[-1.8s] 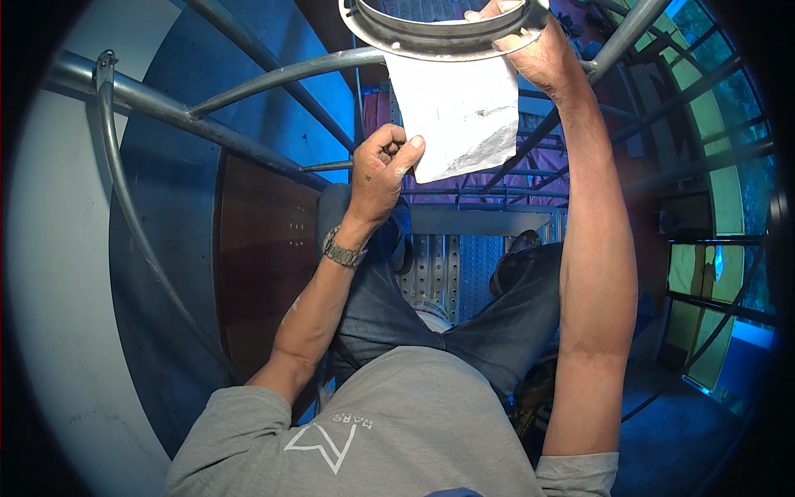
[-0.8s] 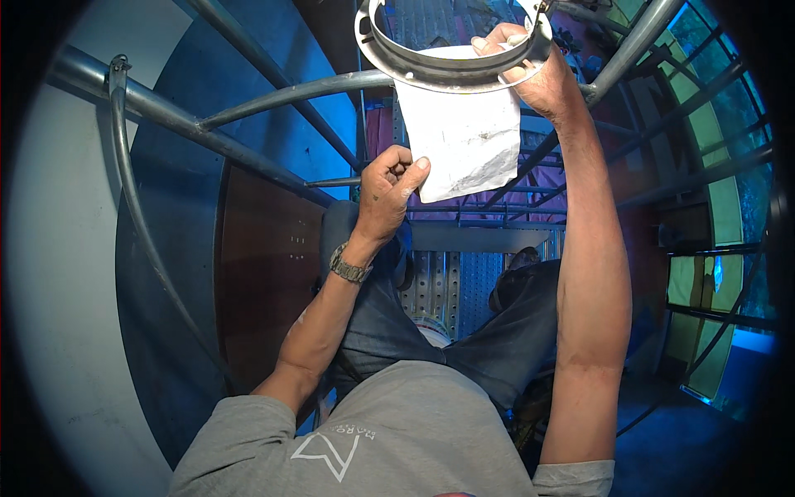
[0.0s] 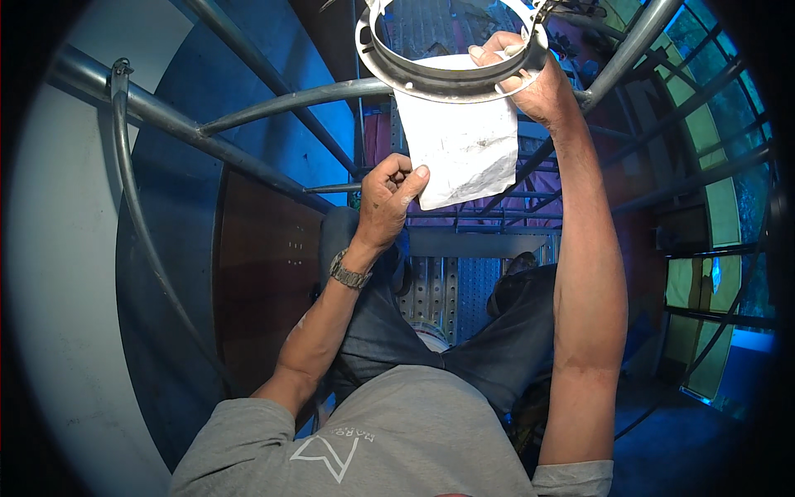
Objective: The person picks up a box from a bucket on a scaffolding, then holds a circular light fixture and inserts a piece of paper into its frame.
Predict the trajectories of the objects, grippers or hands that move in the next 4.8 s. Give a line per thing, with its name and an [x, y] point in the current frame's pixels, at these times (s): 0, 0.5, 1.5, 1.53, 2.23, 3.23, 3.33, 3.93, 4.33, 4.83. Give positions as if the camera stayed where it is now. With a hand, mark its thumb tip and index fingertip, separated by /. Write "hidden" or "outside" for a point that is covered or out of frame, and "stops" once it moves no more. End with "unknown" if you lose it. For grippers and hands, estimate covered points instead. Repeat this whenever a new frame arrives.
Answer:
left hand: [427, 168]/[419, 179] [425, 168]/[419, 178] [426, 157]/[423, 165] [426, 155]/[424, 162] [430, 130]/[433, 122] [418, 160]/[426, 153] [421, 161]/[427, 155] [427, 155]/[431, 147] [430, 158]/[437, 145] [434, 164]/[438, 151]
right hand: [471, 49]/[482, 61] [472, 51]/[485, 61] [476, 51]/[490, 62] [476, 51]/[490, 62] [470, 52]/[481, 57] [479, 59]/[479, 45] [479, 60]/[480, 45] [476, 64]/[480, 53] [471, 62]/[486, 56] [472, 51]/[475, 46]

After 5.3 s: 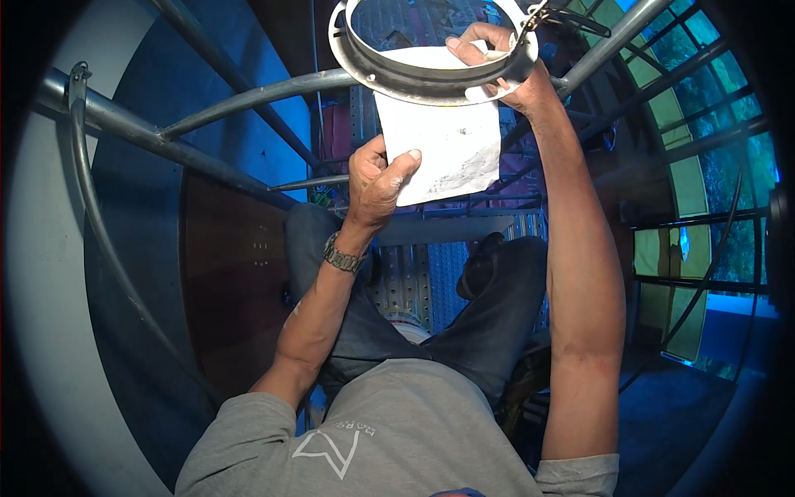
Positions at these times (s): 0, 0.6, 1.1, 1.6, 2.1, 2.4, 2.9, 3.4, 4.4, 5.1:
circular metal light fixture frame: [432, 42] [434, 39] [412, 43] [433, 42] [412, 42] [431, 41] [418, 42] [433, 38] stops
right hand: [445, 36]/[461, 51] [455, 67]/[467, 40] [465, 55]/[479, 24] [462, 64]/[466, 39] [458, 57]/[476, 20] [462, 63]/[469, 34] [460, 58]/[468, 30] [463, 58]/[473, 31] [445, 44]/[459, 41] [441, 48]/[458, 38]

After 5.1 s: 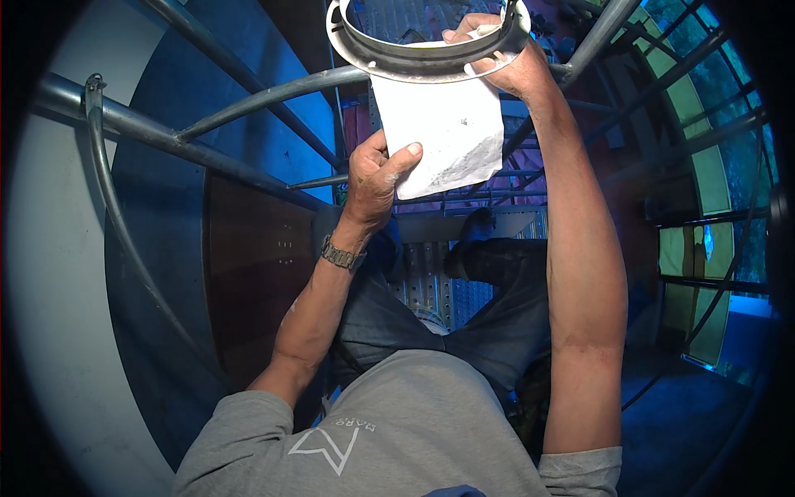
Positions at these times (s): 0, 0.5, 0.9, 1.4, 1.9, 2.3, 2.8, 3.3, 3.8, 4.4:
white sheet of paper: [439, 121] [439, 120] [438, 121] [438, 121] [438, 120] [440, 120] [439, 121] [436, 115] [430, 102] [433, 106]
left hand: [417, 146]/[422, 130] [416, 143]/[424, 132] [417, 142]/[424, 131] [416, 142]/[423, 133] [415, 143]/[423, 133] [417, 143]/[423, 133] [417, 143]/[423, 135] [404, 131]/[404, 122] [373, 55]/[365, 29] [393, 58]/[391, 57]
right hand: [440, 43]/[458, 31] [449, 34]/[467, 43] [447, 39]/[461, 32] [446, 37]/[463, 43] [444, 32]/[464, 44] [446, 33]/[466, 41] [444, 32]/[463, 43] [451, 41]/[463, 32] [468, 57]/[475, 28] [459, 45]/[472, 30]

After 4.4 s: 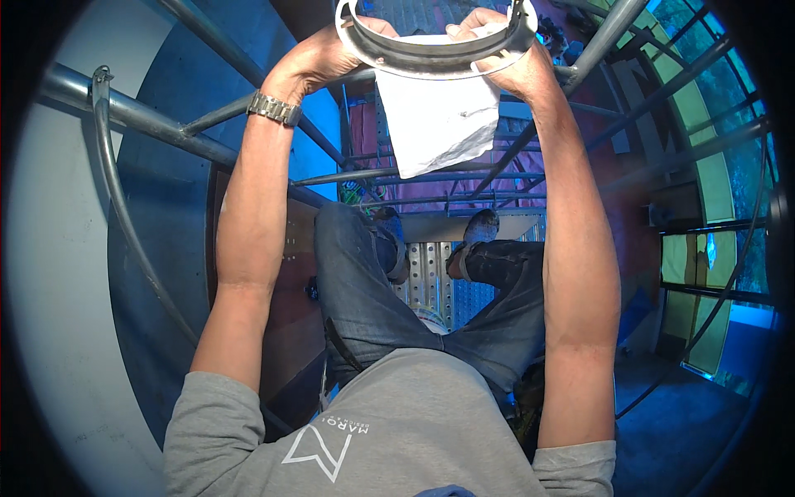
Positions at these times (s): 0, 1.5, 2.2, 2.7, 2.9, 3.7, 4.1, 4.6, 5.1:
white sheet of paper: [437, 104] [433, 98] [429, 89] [425, 83] [429, 96] stops
circular metal light fixture frame: [436, 30] [435, 28] [438, 24] [437, 32] [443, 39] [449, 49] [459, 48] stops
left hand: [399, 56]/[397, 55] [392, 35]/[387, 45] [395, 33]/[388, 37] [379, 48]/[376, 26] [392, 56]/[390, 24] [402, 63]/[395, 37] [399, 67]/[396, 35] [398, 62]/[392, 33] [401, 72]/[397, 39]
right hand: [465, 44]/[478, 30] [460, 79]/[458, 4] [457, 56]/[454, 14] [463, 62]/[471, 1] [465, 59]/[472, 0] [459, 55]/[467, 6] [467, 57]/[471, 4] [471, 60]/[470, 9] [466, 48]/[467, 13]

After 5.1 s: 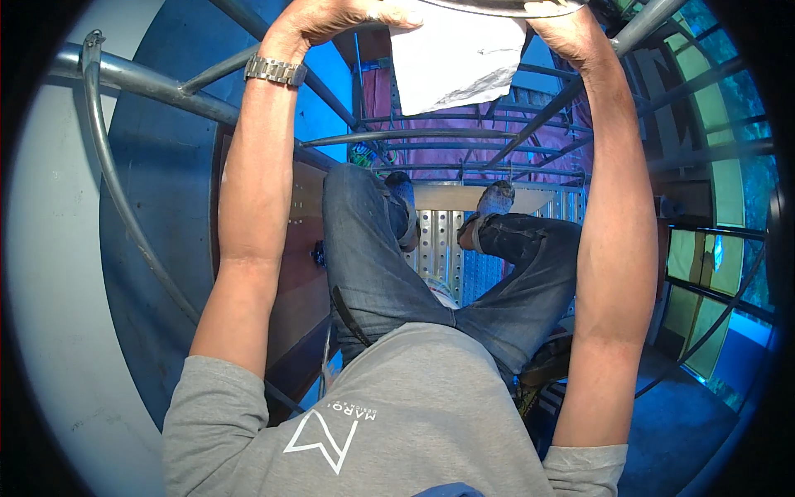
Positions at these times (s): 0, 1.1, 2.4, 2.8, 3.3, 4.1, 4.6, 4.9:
circular metal light fixture frame: [494, 6] [516, 7] outside outside outside [488, 2] [489, 1] [475, 1]
left hand: [428, 21]/outside [429, 21]/outside [429, 24]/outside [360, 14]/[342, 6] [419, 65]/[423, 65] [433, 67]/[435, 67] [420, 59]/[422, 63] [421, 59]/[422, 54]
right hand: [500, 5]/outside [511, 0]/outside [507, 12]/outside [505, 9]/outside [498, 12]/outside [504, 23]/outside [505, 17]/outside [500, 9]/outside

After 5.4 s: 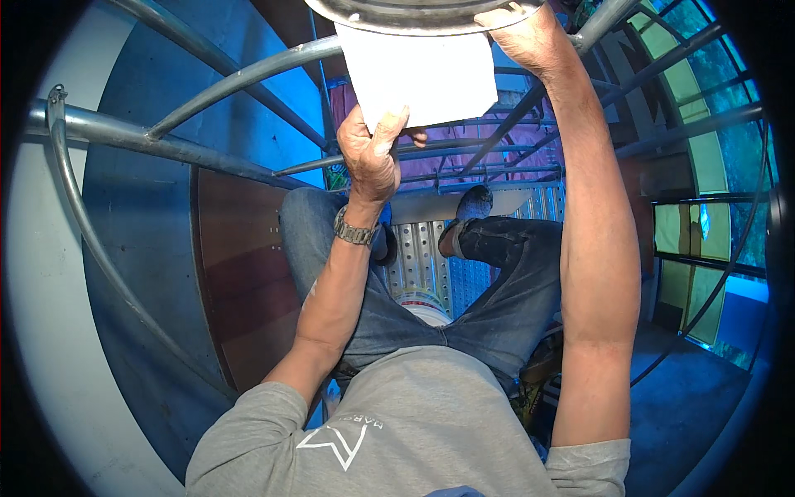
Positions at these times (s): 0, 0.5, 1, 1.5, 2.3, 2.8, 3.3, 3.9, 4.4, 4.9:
circular metal light fixture frame: [425, 12] [428, 13] [430, 11] [438, 7] [432, 8] [432, 9] [434, 6] [438, 3] stops
left hand: [401, 106]/[405, 103] [388, 108]/[401, 103] stops
right hand: [453, 16]/outside [456, 25]/outside [466, 12]/outside [468, 15]/outside [468, 14]/outside [468, 16]/outside [470, 17]/outside [467, 14]/outside stops

